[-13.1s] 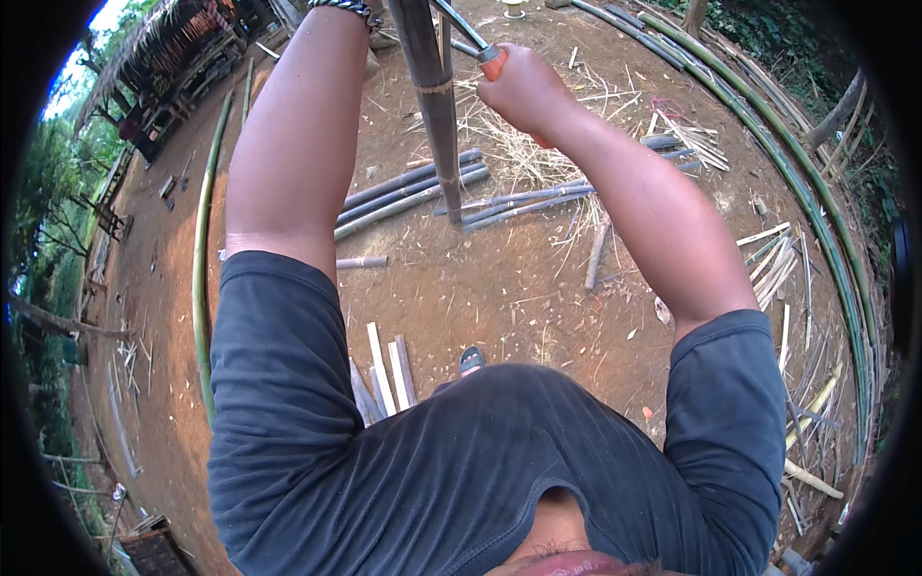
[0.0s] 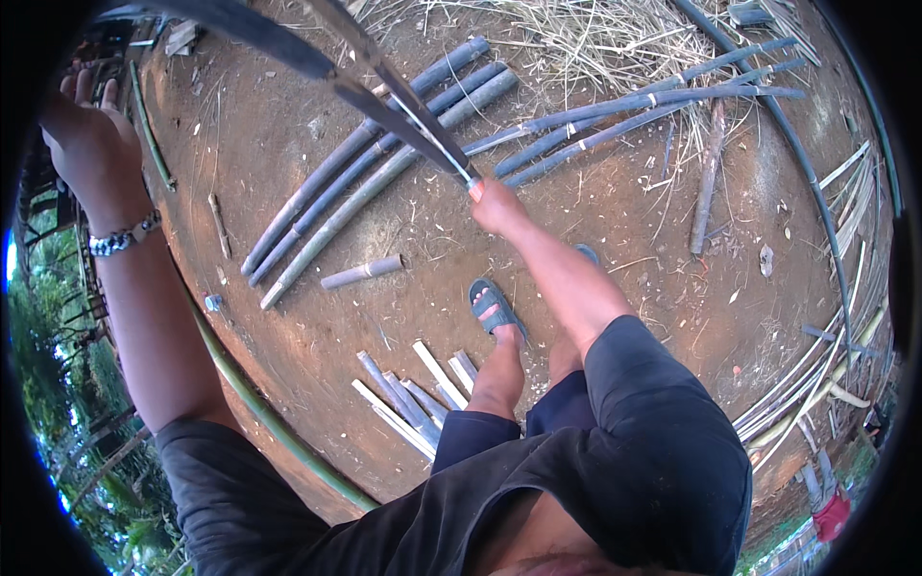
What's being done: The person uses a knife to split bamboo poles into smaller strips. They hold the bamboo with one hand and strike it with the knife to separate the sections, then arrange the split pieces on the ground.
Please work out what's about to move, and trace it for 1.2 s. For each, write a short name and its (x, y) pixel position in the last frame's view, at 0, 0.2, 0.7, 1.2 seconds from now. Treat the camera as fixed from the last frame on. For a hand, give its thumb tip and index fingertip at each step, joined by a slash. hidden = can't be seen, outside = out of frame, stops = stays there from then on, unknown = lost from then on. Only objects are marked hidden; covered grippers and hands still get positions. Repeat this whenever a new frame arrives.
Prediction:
knife with orange handle: (454, 163) (467, 135) (504, 172) (513, 208)
long dark bamboo pole section: (310, 60) (394, 67) (471, 124) (477, 145)
long pale split bamboo strip: (367, 50) (427, 57) hidden hidden
right hand: (475, 206)/(484, 194) (475, 180)/(486, 167) (501, 203)/(506, 198) (505, 237)/(512, 234)

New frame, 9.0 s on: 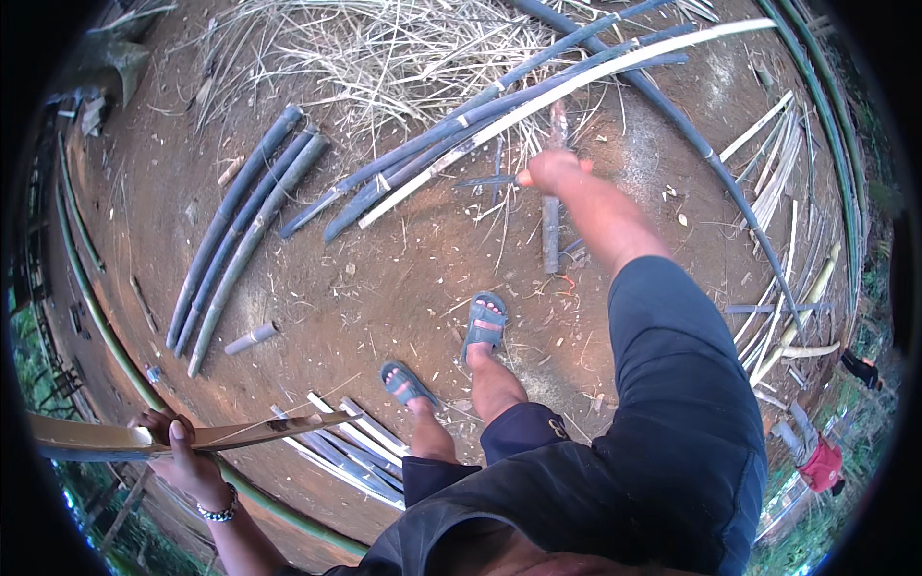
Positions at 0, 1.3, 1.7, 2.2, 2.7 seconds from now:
knife with orange handle: (501, 180) (499, 354) (505, 365) (541, 385) (529, 384)
long dark bamboo pole section: (130, 441) (210, 390) (196, 384) hidden hidden
left hand: (171, 418)/(154, 416) (265, 369)/(243, 376) (274, 405)/(259, 380) unknown
right hand: (543, 184)/(546, 180) (514, 401)/(523, 385) (512, 411)/(522, 399) (545, 427)/(557, 412) (546, 429)/(561, 407)

